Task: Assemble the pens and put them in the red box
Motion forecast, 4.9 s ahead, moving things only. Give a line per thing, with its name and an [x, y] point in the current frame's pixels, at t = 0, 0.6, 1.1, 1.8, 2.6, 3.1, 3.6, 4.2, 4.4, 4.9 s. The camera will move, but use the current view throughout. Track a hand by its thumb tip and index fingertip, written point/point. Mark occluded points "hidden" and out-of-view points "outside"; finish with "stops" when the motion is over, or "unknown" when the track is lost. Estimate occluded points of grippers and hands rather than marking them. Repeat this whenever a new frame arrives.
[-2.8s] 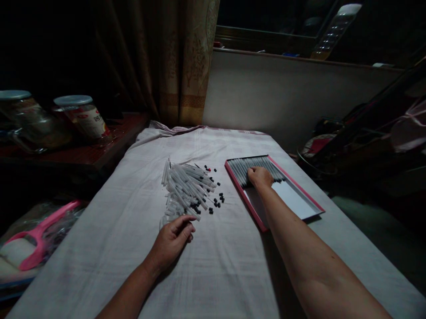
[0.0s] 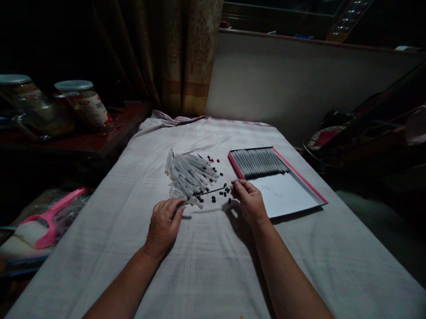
translucent pen barrel: [181, 205] [182, 206] [185, 206] [196, 215] [199, 214] [200, 215] [201, 217] stops
small black end plug: hidden hidden [230, 196] [217, 211] [213, 212] [214, 213] [214, 216] stops
left hand: [182, 207]/[185, 202] [183, 209]/[186, 204] [187, 211]/[189, 205] [195, 219]/[198, 214] [195, 219]/[199, 215] [196, 220]/[200, 216] stops
right hand: [233, 182]/[230, 184] [231, 185]/[228, 186] [230, 197]/[225, 192] [216, 210]/[219, 210] [215, 213]/[210, 211] [214, 215]/[210, 215] [215, 216]/[213, 220] [216, 219]/[213, 218] [216, 219]/[214, 220] [216, 219]/[214, 222]

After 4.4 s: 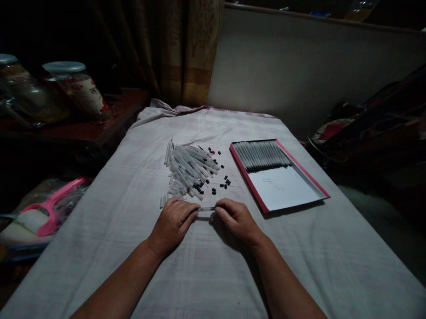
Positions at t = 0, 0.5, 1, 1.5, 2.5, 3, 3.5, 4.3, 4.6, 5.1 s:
translucent pen barrel: [201, 209] [201, 210] [202, 210] [202, 211] [209, 196] [202, 199] [199, 202] [200, 207] [202, 204] [262, 153]
clear pen cap: hidden hidden hidden [161, 203] [161, 203] [173, 198] [178, 199] [185, 205] [188, 202] hidden
left hand: [197, 212]/[201, 209] [198, 214]/[201, 210] [198, 215]/[202, 210] [198, 215]/[201, 210] [161, 194]/[155, 197] [170, 201]/[171, 198] [174, 202]/[177, 198] [181, 206]/[185, 204] [183, 203]/[186, 199] [177, 196]/[180, 194]
right hand: [216, 211]/[214, 211] [216, 211]/[214, 214] [215, 208]/[221, 222] [217, 205]/[216, 214] [222, 203]/[218, 204] [219, 206]/[212, 201] [219, 207]/[212, 204] [217, 210]/[210, 212] [222, 206]/[215, 208] [270, 156]/[268, 159]

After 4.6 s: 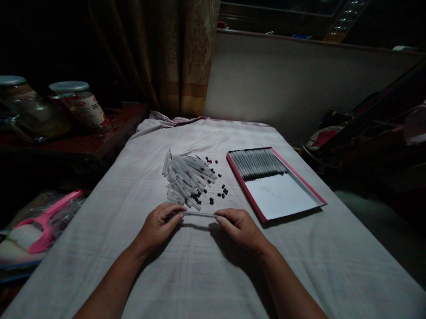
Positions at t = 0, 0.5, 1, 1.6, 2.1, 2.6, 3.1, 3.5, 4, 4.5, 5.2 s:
translucent pen barrel: [200, 214] [258, 161] [252, 164] hidden hidden hidden hidden hidden hidden hidden hidden
translucent pen barrel: hidden hidden hidden [173, 203] [172, 205] [176, 206] [174, 203] [175, 202] [175, 204] [178, 205] [187, 211]
thin black ink refill: hidden hidden hidden hidden hidden hidden [212, 182] [211, 187] [193, 197] hidden hidden
small black end plug: hidden hidden hidden hidden hidden hidden hidden hidden hidden [212, 200] [210, 209]
left hand: [180, 215]/[184, 209] [175, 207]/[178, 204] [172, 205]/[175, 204] [171, 204]/[173, 204] [173, 207]/[176, 202] [177, 210]/[180, 205] [173, 208]/[178, 200] [172, 208]/[178, 200] [175, 209]/[180, 201] [177, 211]/[182, 202] [181, 216]/[188, 208]
right hand: [219, 216]/[213, 218] [266, 164]/[264, 166] [255, 166]/[255, 167] [203, 191]/[205, 190] [219, 187]/[216, 190] [205, 195]/[205, 196] [226, 183]/[225, 184] [233, 173]/[234, 174] [208, 187]/[203, 188] [213, 205]/[211, 203] [209, 211]/[211, 207]

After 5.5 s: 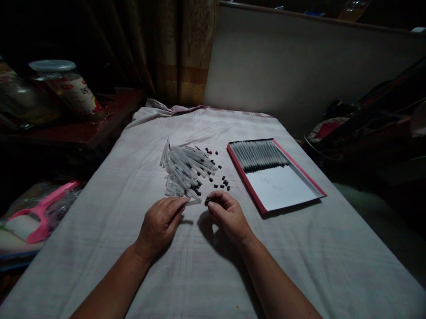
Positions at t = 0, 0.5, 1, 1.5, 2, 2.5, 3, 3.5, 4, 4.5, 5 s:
translucent pen barrel: [188, 203] [190, 204] [191, 205] [193, 207] [194, 207] [194, 208] [194, 208] [195, 209] [198, 211] [198, 215] [204, 201]
left hand: [182, 209]/[189, 200] [182, 210]/[190, 202] [184, 212]/[191, 202] [186, 213]/[193, 204] [187, 214]/[193, 205] [188, 214]/[193, 205] [187, 214]/[193, 205] [189, 215]/[195, 207] [191, 218]/[198, 210] [191, 219]/[194, 214] [172, 213]/[170, 206]
right hand: [205, 204]/[208, 200] [204, 206]/[204, 201] [206, 207]/[201, 205] [206, 209]/[202, 208] [207, 209]/[204, 210] [207, 211]/[204, 209] [208, 211]/[205, 210] [208, 211]/[205, 213] [210, 209]/[212, 220] [203, 218]/[198, 217] [219, 207]/[212, 206]

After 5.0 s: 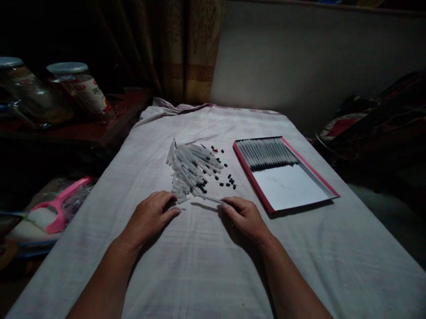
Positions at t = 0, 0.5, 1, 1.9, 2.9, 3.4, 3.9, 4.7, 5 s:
translucent pen barrel: [210, 198] [206, 208] [201, 210] [263, 150] [259, 150] hidden hidden hidden hidden
clear pen cap: [177, 202] [183, 204] [186, 209] [254, 141] hidden hidden hidden hidden hidden
translucent pen barrel: hidden hidden hidden hidden hidden [175, 192] [179, 195] [183, 195] [183, 194]
left hand: [178, 209]/[176, 202] [182, 209]/[183, 208] [188, 212]/[189, 211] [183, 195]/[182, 191] [183, 195]/[182, 193] [172, 189]/[177, 204] [176, 191]/[179, 199] [185, 200]/[188, 192] [185, 200]/[187, 192]
right hand: [225, 205]/[218, 203] [224, 210]/[217, 211] [218, 213]/[211, 212] [270, 161]/[266, 160] [262, 150]/[260, 149] [214, 159]/[214, 158] [232, 177]/[227, 177] [216, 176]/[217, 176] [218, 176]/[218, 176]

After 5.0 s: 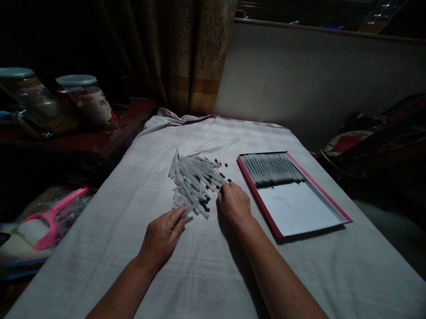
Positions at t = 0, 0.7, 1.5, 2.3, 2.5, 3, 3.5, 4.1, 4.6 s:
translucent pen barrel: [185, 213] [185, 212] [187, 213] [187, 211] [187, 211] [188, 212] [191, 215] [194, 218] [198, 219]
thin black ink refill: hidden [218, 186] [222, 203] [199, 204] hidden hidden hidden hidden hidden
small black end plug: hidden hidden hidden hidden hidden [226, 183] [217, 207] [224, 209] [213, 217]
left hand: [187, 219]/[189, 210] [185, 218]/[188, 208] [186, 218]/[190, 208] [185, 219]/[189, 210] [185, 218]/[189, 209] [186, 219]/[190, 210] [187, 222]/[192, 213] [189, 225]/[195, 215] [192, 228]/[199, 217]
right hand: [222, 192]/[222, 192] [228, 191]/[227, 192] [252, 190]/[249, 194] [213, 179]/[212, 178] [215, 181]/[215, 179] [225, 184]/[223, 184] [222, 212]/[222, 206] [226, 208]/[225, 210] [214, 218]/[213, 215]

